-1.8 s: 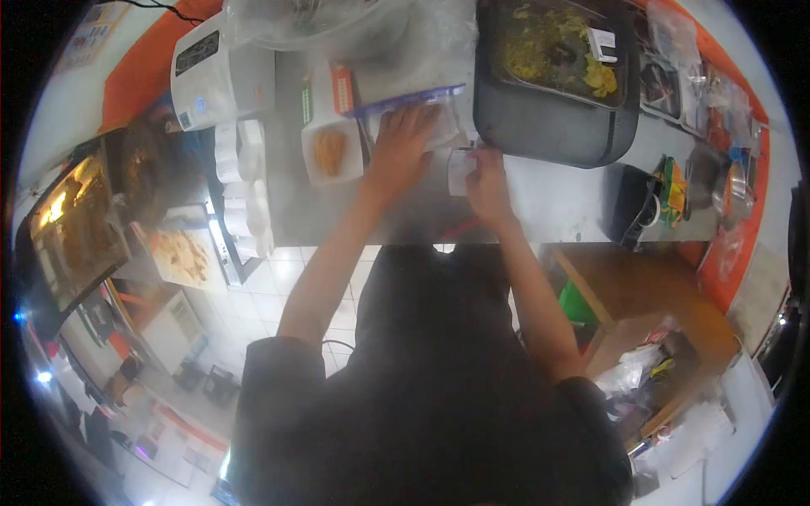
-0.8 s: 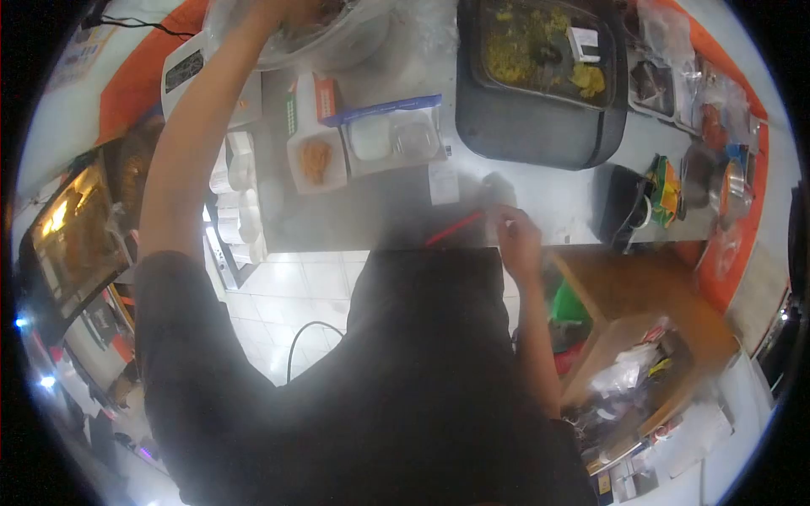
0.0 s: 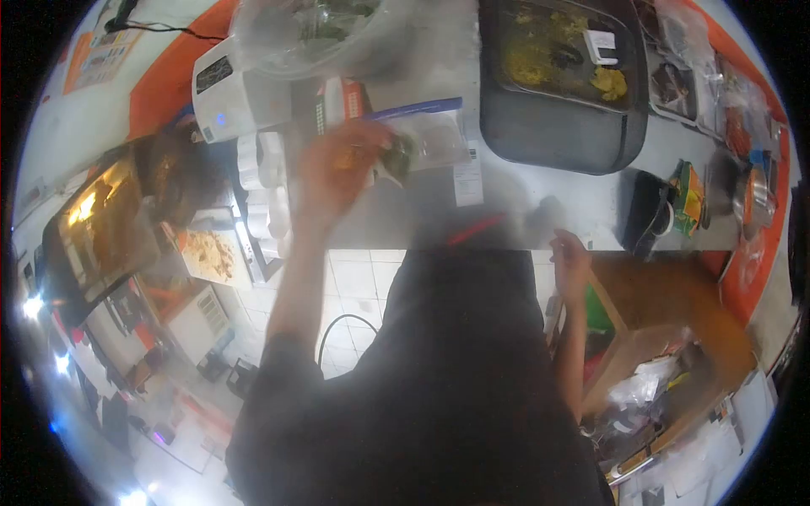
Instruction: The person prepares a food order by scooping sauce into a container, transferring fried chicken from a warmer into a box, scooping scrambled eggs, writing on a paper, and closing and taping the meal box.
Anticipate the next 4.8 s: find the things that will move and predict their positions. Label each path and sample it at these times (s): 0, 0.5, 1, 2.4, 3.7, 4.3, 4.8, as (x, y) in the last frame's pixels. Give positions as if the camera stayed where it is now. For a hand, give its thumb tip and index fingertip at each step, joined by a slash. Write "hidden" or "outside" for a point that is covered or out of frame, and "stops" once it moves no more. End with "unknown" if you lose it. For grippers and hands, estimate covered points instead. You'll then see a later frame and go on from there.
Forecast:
black mesh food cover: (563, 80) (563, 80) (574, 67) outside stops
metal tray of scrambled eggs: (566, 57) (566, 57) (566, 57) (567, 45) (573, 52) (574, 45) (573, 41)
metal serving ladle: hidden hidden (592, 49) (592, 49) hidden (563, 40) (578, 57)
left hand: (379, 148)/(376, 136) (405, 173)/(416, 168) (442, 156)/(449, 128) (523, 87)/(507, 56) (525, 85)/(512, 36) stops
right hand: (557, 243)/(556, 232) (574, 204)/(570, 198) (605, 172)/(584, 162) (624, 94)/(623, 83) (622, 94)/(619, 85) (585, 93)/(573, 78) (589, 98)/(585, 91)

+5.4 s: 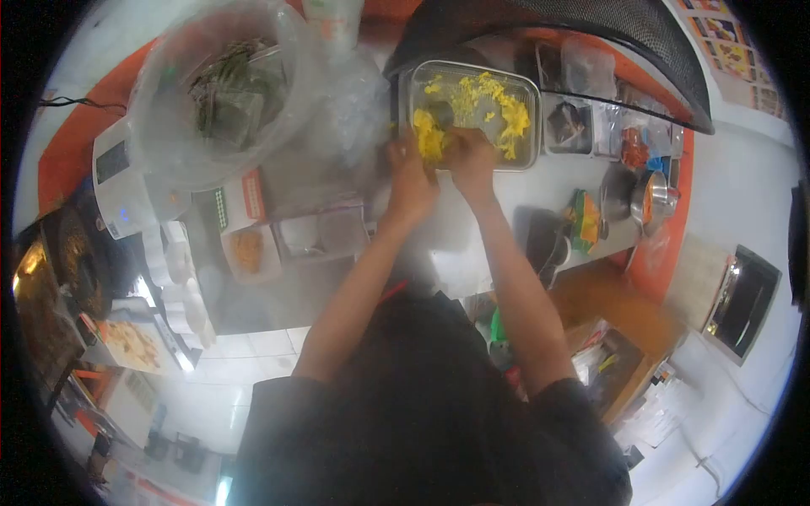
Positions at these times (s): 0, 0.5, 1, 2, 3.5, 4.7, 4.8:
metal serving ladle: (440, 118) (435, 140) (438, 146) (376, 249) (322, 244) (441, 157) (454, 148)
portion of scrambled egg: (428, 139) (425, 141) (432, 147) (373, 244) (327, 208) stops
left hand: (425, 169)/(405, 125) (420, 169)/(405, 124) (422, 164)/(410, 119) (337, 263)/(334, 237) (333, 293)/(327, 260) (316, 283)/(320, 268) (313, 287)/(316, 272)
right hand: (464, 142)/(461, 129) (447, 167)/(443, 156) (468, 157)/(461, 153) (415, 261)/(406, 254) (354, 253)/(353, 241) (692, 98)/(663, 68) (686, 68)/(669, 50)

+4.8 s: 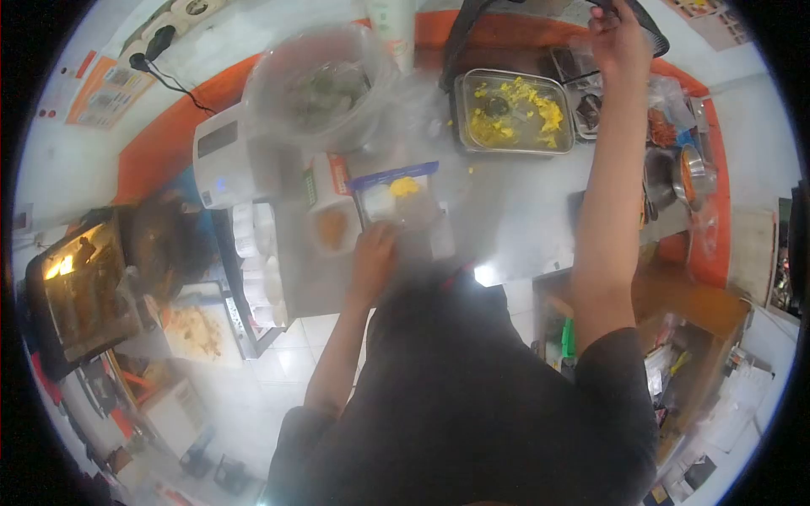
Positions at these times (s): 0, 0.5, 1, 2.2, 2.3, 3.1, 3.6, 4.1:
black mesh food cover: (557, 8) (520, 110) (514, 120) stops
green and yellow food bag: (631, 199) (631, 199) (631, 199) (679, 133) (654, 116) (614, 110) (592, 101) (592, 101)
small fried roll: hidden hidden hidden hidden hidden hidden (626, 171) (344, 237)
left hand: (393, 247)/(396, 230) (378, 267)/(376, 257) (421, 290)/(417, 285) (516, 282)/(500, 264) (513, 283)/(497, 266) (527, 275)/(512, 257) (474, 295)/(458, 281) (384, 320)/(373, 307)
right hand: (615, 1)/outside (542, 197)/(535, 196) (574, 219)/(567, 220) (673, 144)/(675, 134) (656, 129)/(654, 120) (624, 116)/(618, 103) (612, 166)/(604, 166) (379, 259)/(379, 250)

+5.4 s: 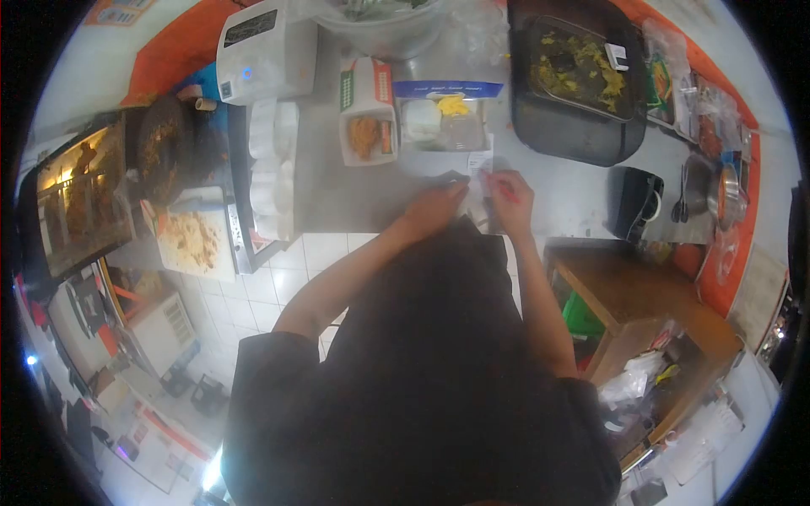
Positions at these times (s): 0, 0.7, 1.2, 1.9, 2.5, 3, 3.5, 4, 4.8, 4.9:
blue printed meal box: (444, 116) (444, 116) (449, 108) (467, 111) (463, 133) (463, 129) (459, 125) (460, 121) (475, 122) (474, 122)
red pen: (505, 190) (499, 206) (539, 219) (601, 243) stops
left hand: (449, 205)/(464, 186) (443, 203)/(455, 181) (417, 153)/(400, 126) (423, 102)/(408, 78) (411, 130)/(410, 135) (421, 135)/(410, 139) (434, 139)/(410, 131) (436, 135)/(417, 128) (464, 155)/(485, 123) (461, 152)/(484, 122)
right hand: (491, 183)/(493, 179) (501, 190)/(502, 177) (471, 106)/(492, 97) (514, 121)/(519, 95) (513, 161)/(512, 123) (522, 146)/(510, 144) (508, 145)/(505, 148) (499, 147)/(505, 140) (491, 157)/(506, 129) (491, 158)/(504, 130)

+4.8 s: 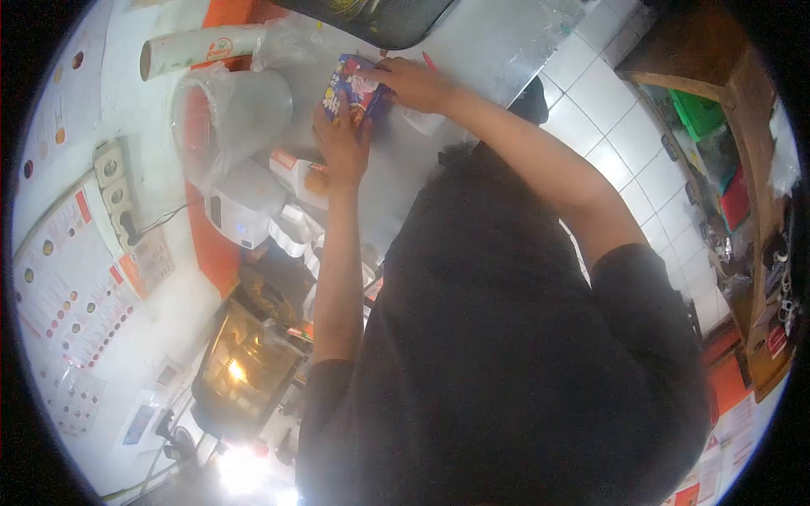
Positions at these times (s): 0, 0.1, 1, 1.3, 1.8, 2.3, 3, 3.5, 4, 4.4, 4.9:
left hand: (371, 120)/(342, 91) (369, 120)/(342, 91) (366, 123)/(350, 93) (365, 123)/(348, 93) (367, 119)/(332, 84) (367, 118)/(338, 82) (369, 120)/(338, 82) (370, 124)/(356, 84) (373, 119)/(346, 86) (365, 127)/(324, 96) (355, 121)/(315, 116)
right hand: (389, 95)/(357, 73) (390, 95)/(358, 74) (387, 96)/(362, 80) (384, 94)/(359, 78) (393, 133)/(384, 124) (395, 139)/(380, 122) (392, 137)/(380, 125) (391, 136)/(385, 125) (409, 114)/(405, 106) outside outside

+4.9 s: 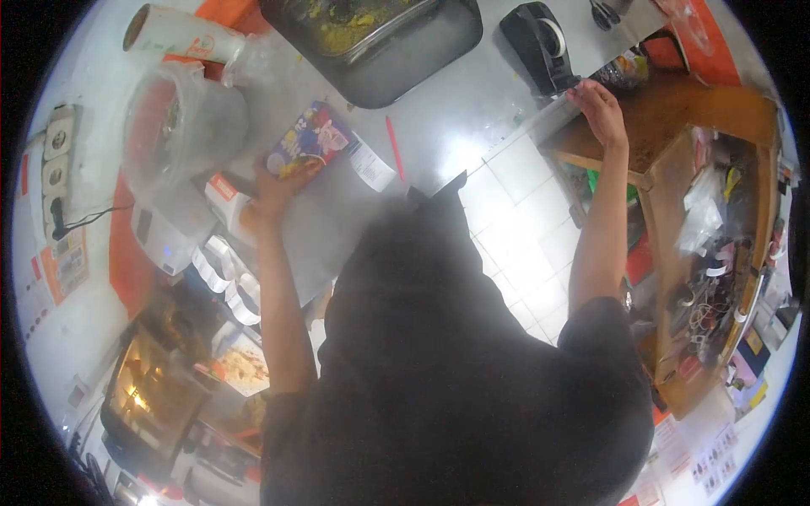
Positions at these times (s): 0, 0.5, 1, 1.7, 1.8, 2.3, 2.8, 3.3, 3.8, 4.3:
blue printed meal box: (308, 145) (309, 146) (313, 151) (317, 148) (318, 148) (313, 156) (306, 150) (298, 144) (284, 136) (270, 154)
strip of clear tape: (572, 86) (577, 89) (383, 165) (367, 164) (370, 166) (346, 136) (329, 127) hidden hidden hidden
left hand: (312, 170)/(270, 153) (316, 184)/(292, 132) (323, 181)/(289, 136) (340, 177)/(315, 140) (339, 174)/(317, 141) (303, 177)/(303, 180) (286, 165)/(300, 159) (276, 160)/(286, 148) (247, 172)/(270, 158) (239, 199)/(277, 182)
right hand: (586, 83)/(578, 85) (571, 99)/(570, 99) (386, 160)/(388, 162) (373, 164)/(377, 165) (374, 168)/(378, 168) (353, 134)/(354, 133) (331, 120)/(335, 120) (321, 152)/(326, 146) (294, 161)/(318, 156) (295, 202)/(293, 189)

